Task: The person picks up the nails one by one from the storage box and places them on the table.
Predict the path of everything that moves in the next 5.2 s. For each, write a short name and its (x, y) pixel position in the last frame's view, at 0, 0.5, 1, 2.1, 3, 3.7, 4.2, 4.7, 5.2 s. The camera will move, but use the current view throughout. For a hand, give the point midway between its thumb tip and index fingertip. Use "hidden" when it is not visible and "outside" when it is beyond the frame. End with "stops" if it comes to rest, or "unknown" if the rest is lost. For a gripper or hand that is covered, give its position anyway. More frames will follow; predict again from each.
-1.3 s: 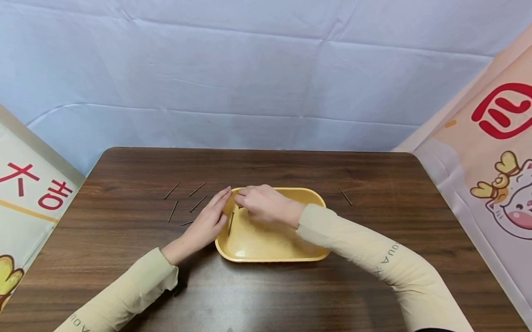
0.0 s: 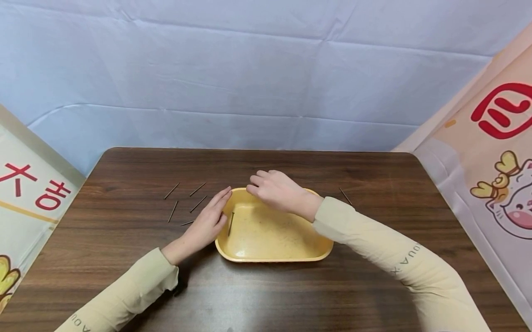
right hand: (263, 189) (269, 185) (282, 181) (303, 179) (319, 180) (328, 181) (333, 182) (339, 183) (347, 187)

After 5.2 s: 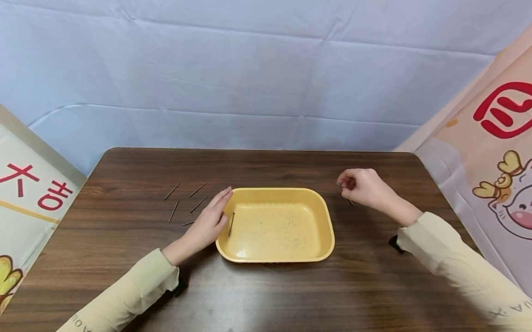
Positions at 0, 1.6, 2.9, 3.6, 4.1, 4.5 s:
thin dark metal nail: hidden (361, 200) (372, 213) stops
right hand: (348, 187) (366, 194) (375, 206) (380, 204) (378, 199) (373, 197)

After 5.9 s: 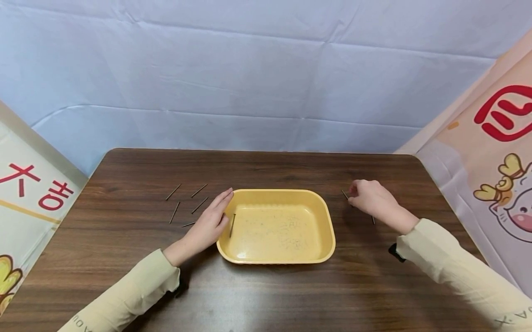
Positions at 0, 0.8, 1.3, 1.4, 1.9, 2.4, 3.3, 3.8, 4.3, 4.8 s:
right hand: (356, 197) (350, 198) (345, 199) (344, 199) (338, 197) (330, 194) (304, 200) (295, 206) (282, 209) (269, 213)

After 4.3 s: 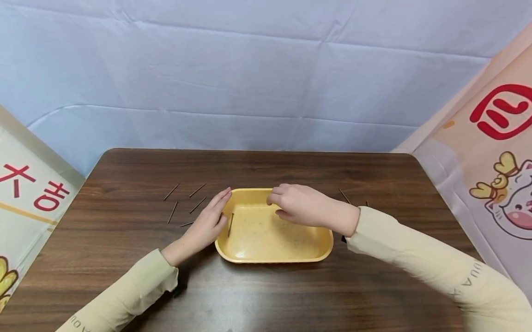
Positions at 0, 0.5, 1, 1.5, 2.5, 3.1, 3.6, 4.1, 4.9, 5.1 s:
right hand: (280, 208) (267, 212) (255, 216) (248, 220) (242, 224) (239, 225) (238, 226) (240, 226) stops

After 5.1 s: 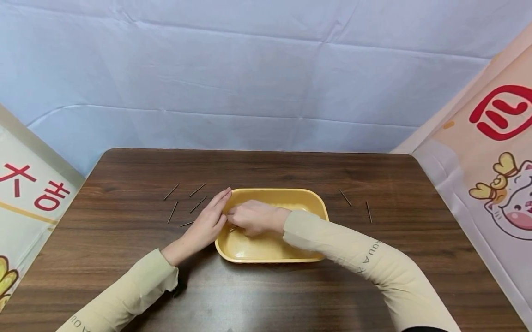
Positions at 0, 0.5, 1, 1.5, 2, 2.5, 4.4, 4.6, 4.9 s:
thin dark metal nail: (235, 228) (236, 225) (239, 221) (243, 217) (247, 216) (252, 214) (276, 210) (279, 209) (282, 207)
right hand: (244, 226) (242, 221) (247, 220) (253, 216) (258, 212) (261, 210) (286, 204) (290, 203) (293, 203)

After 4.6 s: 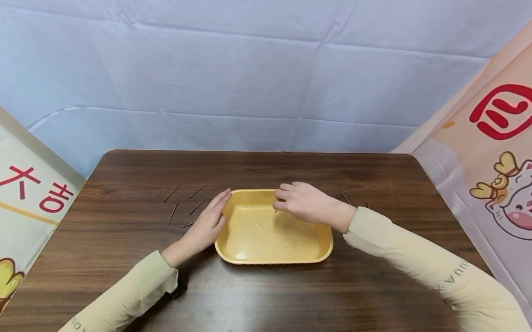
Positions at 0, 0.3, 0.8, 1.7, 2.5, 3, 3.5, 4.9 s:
thin dark metal nail: (278, 209) (282, 207) (289, 206) (302, 206) (315, 203) (323, 203) (329, 202) (348, 210)
right hand: (289, 203) (293, 203) (300, 202) (312, 202) (328, 199) (338, 201) (344, 201) (362, 214)

